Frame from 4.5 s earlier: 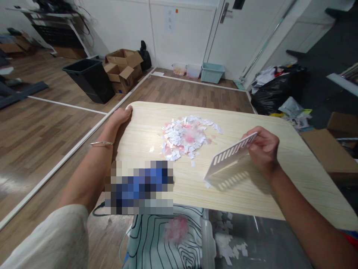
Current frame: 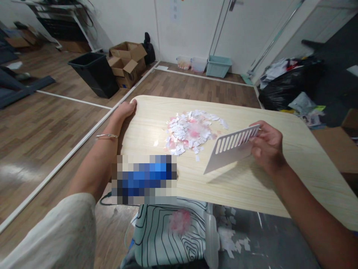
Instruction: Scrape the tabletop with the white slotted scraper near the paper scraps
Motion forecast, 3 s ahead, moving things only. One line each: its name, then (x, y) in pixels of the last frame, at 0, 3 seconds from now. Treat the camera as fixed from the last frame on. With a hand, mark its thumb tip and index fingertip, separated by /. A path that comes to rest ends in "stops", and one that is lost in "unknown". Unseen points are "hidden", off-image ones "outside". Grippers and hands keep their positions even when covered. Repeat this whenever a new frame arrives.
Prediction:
white slotted scraper: (231, 149) (219, 161)
right hand: (240, 135)/(247, 132) (225, 151)/(234, 146)

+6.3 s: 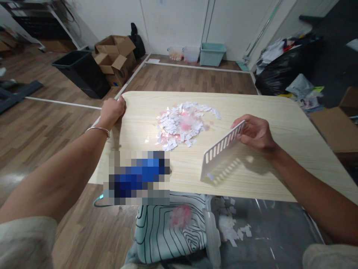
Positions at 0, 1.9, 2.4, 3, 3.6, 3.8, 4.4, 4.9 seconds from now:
white slotted scraper: (222, 150) (237, 152) (238, 141) (234, 136) (227, 128) stops
right hand: (229, 140)/(232, 130) (238, 124)/(239, 126) (239, 121)/(239, 120) (236, 121)/(234, 115) (234, 122)/(240, 111) (235, 121)/(242, 110) (236, 119)/(245, 109) (237, 119)/(246, 109)

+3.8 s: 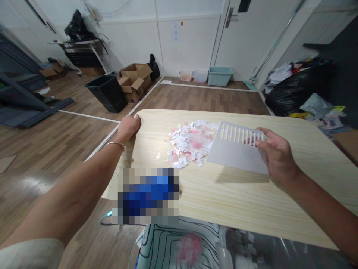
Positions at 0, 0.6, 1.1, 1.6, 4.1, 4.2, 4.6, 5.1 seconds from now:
white slotted scraper: (237, 148) (238, 149) (238, 150) (236, 153) (228, 162) (227, 164) (237, 179) (261, 198)
right hand: (249, 143)/(255, 131) (250, 141)/(258, 130) (251, 141)/(260, 131) (246, 144)/(256, 134) (243, 154)/(250, 148) (243, 156)/(248, 150) (246, 162)/(249, 149) (261, 165)/(250, 156)

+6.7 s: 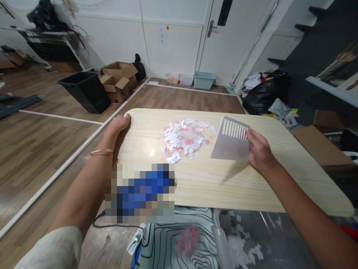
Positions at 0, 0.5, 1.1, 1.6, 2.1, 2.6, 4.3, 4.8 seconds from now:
white slotted scraper: (232, 140) (232, 144) (238, 140) (236, 142) (243, 140) (239, 151) (221, 156) (221, 153)
left hand: (129, 114)/(126, 121) (129, 113)/(125, 120) (128, 114)/(126, 122) (129, 114)/(125, 122) (129, 114)/(125, 122) (128, 114)/(124, 122) (128, 114)/(122, 120) (168, 251)/(178, 233)
right hand: (243, 129)/(239, 133) (240, 133)/(239, 135) (250, 133)/(248, 133) (247, 133)/(248, 133) (254, 133)/(257, 134) (250, 142)/(256, 148) (227, 150)/(241, 157) (230, 147)/(242, 154)

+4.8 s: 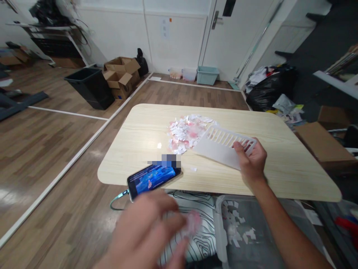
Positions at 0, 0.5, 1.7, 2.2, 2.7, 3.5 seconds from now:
white slotted scraper: (224, 146) (224, 147) (254, 161) (249, 155) (245, 152) (231, 149)
clear plastic bin: (260, 232) (260, 234) (257, 237) (252, 232) (245, 229) (243, 224)
left hand: (181, 217)/(188, 205) (232, 266)/(225, 256) outside/(220, 243) outside/(217, 238) (221, 264)/(210, 234) (206, 248)/(208, 218)
right hand: (232, 140)/(243, 147) (232, 140)/(243, 147) (268, 154)/(273, 163) (263, 151)/(267, 158) (258, 147)/(261, 152) (245, 142)/(249, 148)

